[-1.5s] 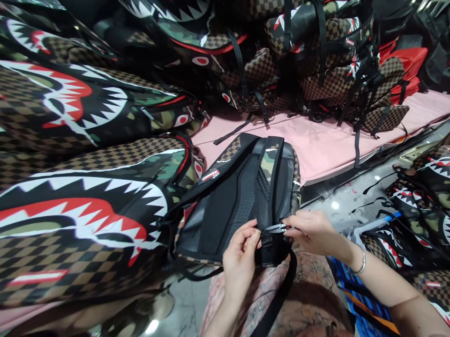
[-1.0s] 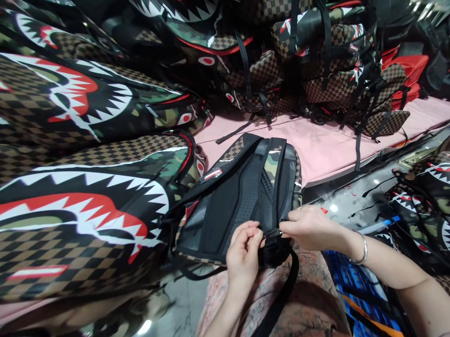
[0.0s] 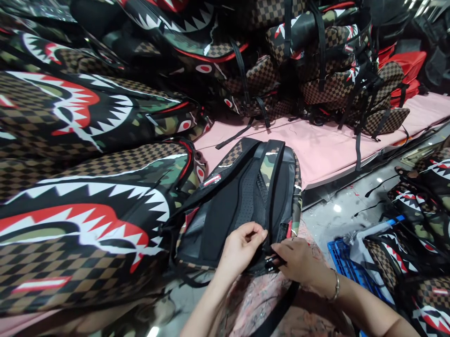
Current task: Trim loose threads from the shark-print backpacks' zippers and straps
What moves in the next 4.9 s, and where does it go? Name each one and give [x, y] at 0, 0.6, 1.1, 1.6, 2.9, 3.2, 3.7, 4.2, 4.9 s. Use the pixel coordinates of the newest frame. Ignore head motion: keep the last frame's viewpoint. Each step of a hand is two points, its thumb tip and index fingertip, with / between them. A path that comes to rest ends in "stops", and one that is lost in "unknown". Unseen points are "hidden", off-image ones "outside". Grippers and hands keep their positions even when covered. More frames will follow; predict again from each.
shark-print backpack with black padded back: [241, 206] [240, 207] [239, 207] [240, 207] [239, 207] [235, 211] [229, 216] stops
small thread snips: [274, 261] [275, 236] [280, 231] [275, 248] [275, 229] [285, 218] [269, 190] [262, 191] [267, 191]
left hand: [268, 233]/[263, 241] [260, 238]/[258, 244] [255, 231]/[255, 234] [261, 229]/[251, 228] [261, 223]/[258, 217] [254, 216]/[248, 210] [257, 202]/[245, 190] [257, 204]/[247, 191] [241, 195]/[242, 198]
right hand: [278, 259]/[271, 253] [282, 240]/[283, 235] [284, 239]/[285, 236] [285, 248]/[275, 242] [280, 232]/[282, 227] [286, 220]/[286, 219] [274, 194]/[274, 190] [267, 194]/[268, 191] [267, 194]/[270, 192]

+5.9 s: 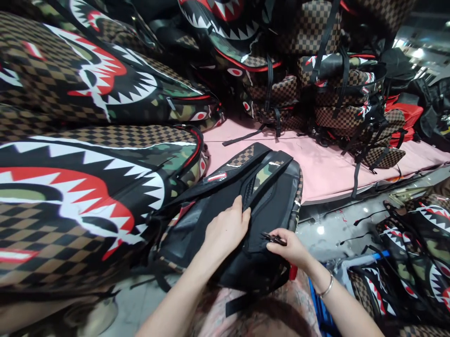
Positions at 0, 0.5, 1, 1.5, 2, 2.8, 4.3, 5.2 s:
small thread snips: [274, 239] [283, 230] [278, 232] [277, 241] [296, 237] [289, 246] [277, 235] [287, 240]
left hand: [253, 212]/[245, 198] [252, 203]/[253, 196] [263, 233]/[263, 230] [265, 234]/[259, 243] [268, 235]/[263, 242] [270, 231]/[262, 239] [277, 243]/[277, 240] [275, 237]/[272, 234]
right hand: [266, 247]/[267, 241] [274, 234]/[278, 228] [266, 239]/[269, 236] [269, 246]/[272, 246] [292, 244]/[293, 230] [289, 252]/[286, 239] [275, 238]/[271, 235] [291, 250]/[290, 239]

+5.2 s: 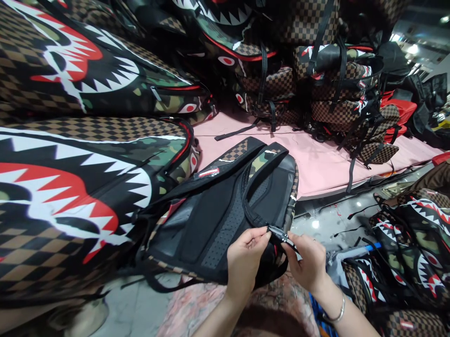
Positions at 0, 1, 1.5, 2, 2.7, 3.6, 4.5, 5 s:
small thread snips: [283, 237] [288, 236] [286, 235] [286, 236] [278, 225] [286, 239] [293, 222] [299, 191]
left hand: [270, 234]/[267, 231] [275, 236]/[273, 234] [276, 235]/[274, 232] [275, 236]/[273, 233] [272, 238]/[270, 237] [270, 239]/[269, 236] [254, 232]/[251, 237] unknown
right hand: [287, 247]/[285, 236] [291, 244]/[286, 239] [291, 244]/[287, 238] [291, 244]/[288, 236] [283, 230]/[281, 230] [285, 245]/[284, 244] [297, 224]/[290, 226] [296, 191]/[293, 188]

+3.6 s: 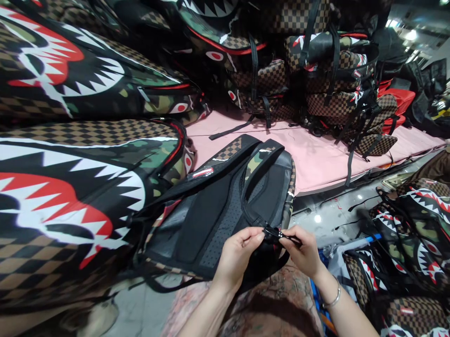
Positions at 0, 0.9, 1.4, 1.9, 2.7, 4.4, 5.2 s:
shark-print backpack with black padded back: [224, 210] [228, 212] [230, 204] [240, 193] [242, 185] [217, 170] [204, 182]
small thread snips: [283, 235] [291, 218] [296, 186] [295, 183] [294, 178] [248, 232] [298, 174]
left hand: [266, 236]/[265, 234] [250, 230]/[248, 235] unknown
right hand: [282, 241]/[281, 240] [294, 219]/[288, 222] [293, 187]/[290, 184] unknown

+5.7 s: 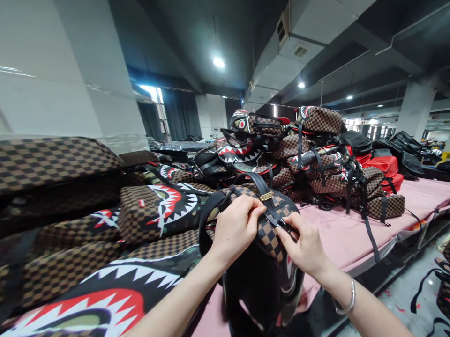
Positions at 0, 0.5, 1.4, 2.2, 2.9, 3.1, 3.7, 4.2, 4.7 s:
shark-print backpack with black padded back: [259, 260] [258, 256] [253, 248] [258, 251] [256, 253] [257, 254] [246, 257] [263, 247] [265, 248]
small thread snips: [285, 227] [279, 259] [282, 216] [281, 216] [278, 217] [278, 216] [277, 229] [302, 211] [295, 204]
left hand: [261, 206]/[262, 213] [210, 199]/[216, 201] [257, 199]/[260, 192] [259, 196]/[257, 204] [260, 196]/[259, 204] [259, 196]/[259, 205] [204, 202]/[215, 208] [245, 225]/[238, 208] [248, 220]/[255, 220]
right hand: [279, 231]/[280, 228] [278, 262]/[283, 245] [276, 218]/[279, 225] [280, 222]/[281, 218] [274, 220]/[274, 217] [274, 219]/[275, 217] [272, 236]/[274, 219] [295, 215]/[295, 200] [297, 211]/[296, 204]

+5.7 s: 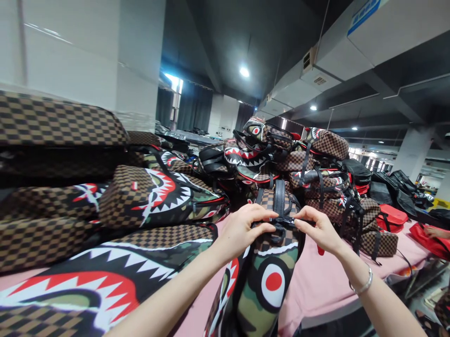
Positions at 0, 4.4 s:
small thread snips: [288, 221] outside
right hand: [295, 223]/[294, 223] outside

